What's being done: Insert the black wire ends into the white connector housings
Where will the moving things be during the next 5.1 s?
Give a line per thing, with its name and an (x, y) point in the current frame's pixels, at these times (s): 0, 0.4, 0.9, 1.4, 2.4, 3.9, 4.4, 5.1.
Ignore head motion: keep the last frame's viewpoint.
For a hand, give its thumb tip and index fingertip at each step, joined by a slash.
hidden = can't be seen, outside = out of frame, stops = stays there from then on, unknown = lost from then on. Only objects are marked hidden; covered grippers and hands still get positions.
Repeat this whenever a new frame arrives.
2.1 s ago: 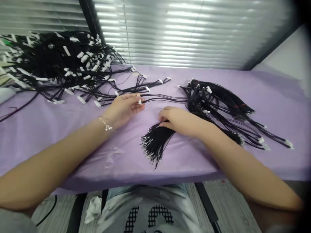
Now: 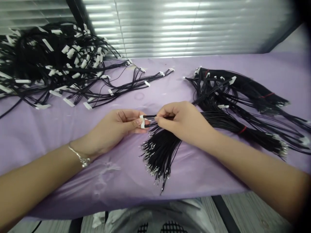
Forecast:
left hand: (147, 122)/(151, 121) (147, 123)/(150, 121) (148, 123)/(152, 121) (147, 125)/(152, 122) (147, 122)/(150, 119) (146, 121)/(149, 118) (145, 121)/(148, 118) (144, 120)/(147, 116)
right hand: (159, 121)/(158, 126) (159, 122)/(156, 125) (158, 122)/(156, 127) (156, 123)/(156, 130) (156, 117)/(154, 118) (156, 119)/(155, 122) stops

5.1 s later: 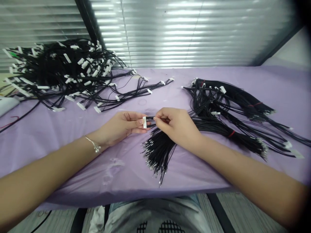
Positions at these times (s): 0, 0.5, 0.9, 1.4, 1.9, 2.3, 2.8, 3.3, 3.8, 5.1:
right hand: (157, 121)/(155, 124) (157, 118)/(154, 119) (162, 128)/(164, 132) (160, 127)/(156, 129) (162, 125)/(162, 129) (161, 127)/(163, 133) (161, 127)/(161, 132) (160, 128)/(159, 132) (159, 128)/(159, 133) (157, 129)/(154, 132)

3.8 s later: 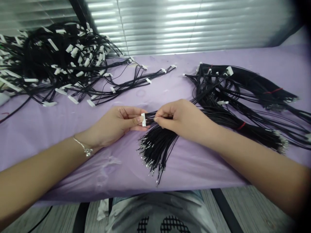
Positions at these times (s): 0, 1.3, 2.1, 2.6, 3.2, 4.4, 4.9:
white connector housing with black wires: (143, 120) (140, 112) (139, 115) (138, 109) (139, 112) (139, 114) (141, 115)
single black wire with metal tip: hidden (149, 124) (151, 115) hidden hidden hidden hidden
left hand: (147, 121)/(150, 116) (143, 112)/(145, 110) (144, 114)/(146, 110) (144, 109)/(142, 105) (147, 116)/(144, 109) (144, 117)/(145, 108) (144, 117)/(146, 109)
right hand: (158, 121)/(158, 126) (156, 123)/(153, 126) (157, 116)/(154, 119) (155, 114)/(152, 97) (159, 110)/(150, 99) (160, 113)/(157, 119) (162, 113)/(162, 120)

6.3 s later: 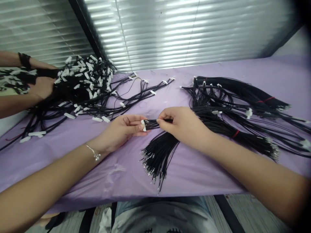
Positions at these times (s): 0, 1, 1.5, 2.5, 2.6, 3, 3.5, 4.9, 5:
single black wire with metal tip: (155, 122) (154, 125) (154, 124) (153, 125) (153, 126) (150, 125) (150, 126) hidden hidden
left hand: (146, 128)/(148, 120) (148, 128)/(149, 122) (148, 129)/(149, 122) (149, 129)/(151, 124) (149, 129)/(151, 124) (149, 134)/(150, 125) (151, 133)/(151, 125) (148, 129)/(149, 122) (148, 130)/(149, 122)
right hand: (159, 121)/(158, 126) (159, 126)/(159, 131) (160, 126)/(160, 130) (158, 127)/(158, 131) (157, 127)/(157, 132) (154, 126)/(156, 133) (153, 128)/(154, 132) (154, 123)/(154, 126) (154, 123)/(155, 126)

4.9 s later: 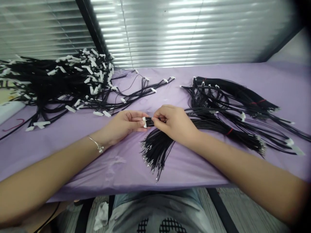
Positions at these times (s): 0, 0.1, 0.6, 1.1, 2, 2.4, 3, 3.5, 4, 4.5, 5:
single black wire with metal tip: hidden hidden hidden hidden (150, 131) (149, 129) (155, 122) (154, 122) (152, 123) stops
right hand: (155, 119)/(155, 122) (155, 119)/(156, 122) (154, 117)/(154, 120) (153, 120)/(153, 123) (157, 130)/(154, 132) (154, 130)/(150, 131) (160, 123)/(161, 129) (160, 125)/(160, 129) (158, 125)/(157, 129) (157, 125)/(156, 129) (154, 127)/(153, 130)

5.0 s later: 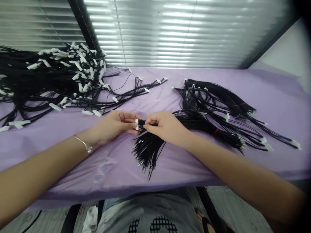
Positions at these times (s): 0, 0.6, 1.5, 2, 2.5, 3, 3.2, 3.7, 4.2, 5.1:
single black wire with metal tip: hidden hidden (147, 123) (157, 102) (146, 123) (144, 125) (144, 124) (144, 125) (141, 124) hidden
left hand: (141, 128)/(144, 123) (141, 130)/(145, 121) (138, 123)/(143, 118) (137, 123)/(142, 117) (138, 126)/(142, 118) (137, 127)/(141, 119) (137, 126)/(142, 118) (138, 125)/(141, 120) (138, 124)/(140, 118) (136, 120)/(140, 115)
right hand: (147, 127)/(145, 130) (143, 126)/(144, 131) (149, 122)/(147, 122) (162, 102)/(159, 105) (150, 125)/(148, 126) (149, 126)/(148, 128) (149, 127)/(148, 129) (148, 126)/(147, 127) (143, 123)/(145, 124) (148, 129)/(147, 129)

